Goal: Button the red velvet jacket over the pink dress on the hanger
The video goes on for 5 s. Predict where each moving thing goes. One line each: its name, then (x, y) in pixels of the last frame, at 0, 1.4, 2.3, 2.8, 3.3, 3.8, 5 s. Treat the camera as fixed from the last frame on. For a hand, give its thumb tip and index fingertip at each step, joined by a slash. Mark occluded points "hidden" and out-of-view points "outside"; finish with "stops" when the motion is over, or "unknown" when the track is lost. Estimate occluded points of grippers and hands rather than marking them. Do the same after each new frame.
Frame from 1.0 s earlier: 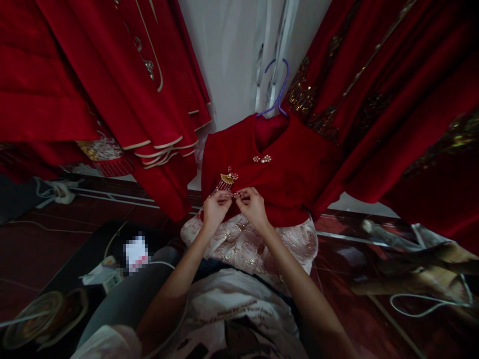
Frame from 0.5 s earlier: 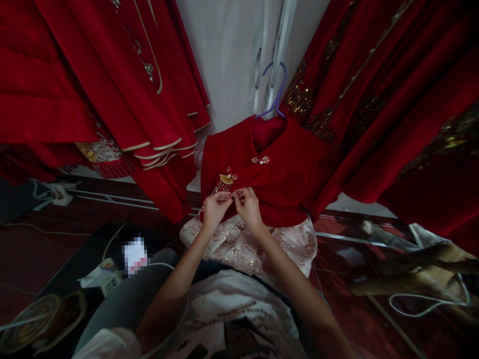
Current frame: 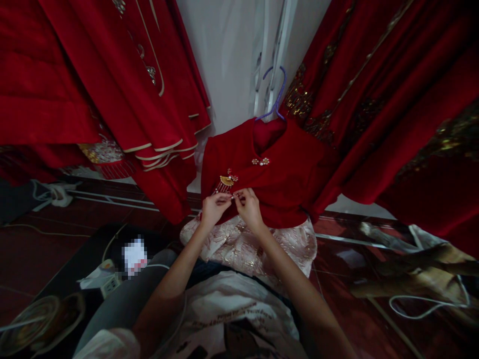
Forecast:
left hand: (231, 201)/(232, 197) (235, 200)/(232, 200) (230, 180)/(233, 174) (232, 176)/(234, 177) (235, 174)/(234, 173) (234, 175)/(233, 174) (264, 163)/(267, 161)
right hand: (237, 196)/(234, 196) (248, 204)/(246, 205) (255, 200)/(252, 201) (257, 200)/(254, 200) (261, 198)/(258, 199) (263, 198)/(261, 199) (269, 198)/(266, 199)

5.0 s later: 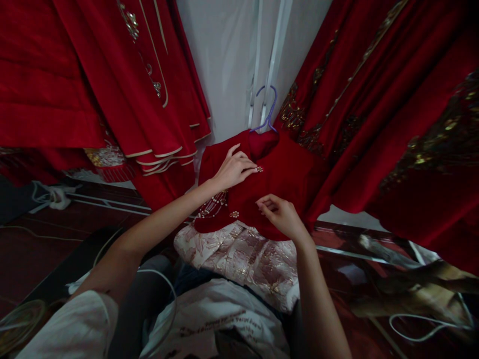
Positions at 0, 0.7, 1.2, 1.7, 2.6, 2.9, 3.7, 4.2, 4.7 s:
red velvet jacket: (257, 186) (249, 188) (256, 151) (255, 168) (199, 206) stops
pink brocade dress: (242, 255) (242, 255) (242, 255) (242, 255) (249, 225) (249, 233) stops
left hand: (257, 171)/(259, 169) (243, 164)/(247, 149) (204, 152)/(207, 146) unknown
right hand: (260, 205)/(257, 205) (250, 165)/(256, 152) (295, 164)/(308, 156) (313, 142)/(323, 161) (327, 161)/(324, 161) (313, 197)/(310, 199) (332, 193)/(329, 192) (344, 189)/(340, 188) (314, 150)/(311, 152)

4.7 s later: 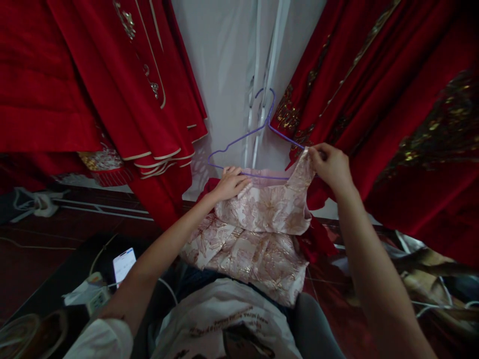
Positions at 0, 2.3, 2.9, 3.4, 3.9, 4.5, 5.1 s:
red velvet jacket: (318, 237) (201, 209) (202, 209) (200, 202) (193, 180) (231, 178) (228, 171)
left hand: (250, 183)/(247, 185) (210, 201)/(209, 201) (218, 210)/(224, 187) (207, 193)/(208, 191) (208, 134)/(211, 139) (261, 121)/(260, 125) (239, 153)/(237, 152)
right hand: (312, 149)/(309, 151) (300, 152)/(300, 162) (300, 151)/(301, 162) (301, 150)/(304, 162) (304, 148)/(305, 162) (306, 150)/(305, 157) (268, 156)/(270, 161)

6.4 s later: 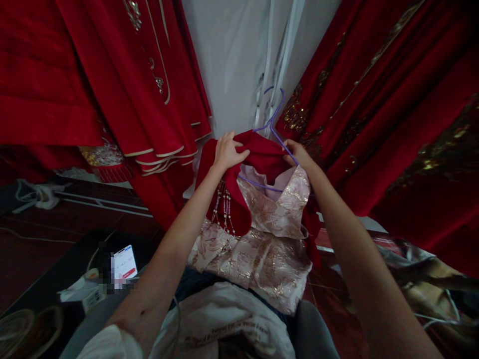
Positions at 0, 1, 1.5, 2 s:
red velvet jacket: (253, 160) (263, 159) stops
left hand: (247, 151)/(242, 147) (248, 153)/(244, 152) (249, 155)/(244, 156) (250, 156)/(245, 157)
right hand: (286, 158)/(285, 150) (366, 164)/(360, 155) (304, 179)/(320, 154) (330, 153)/(331, 139)

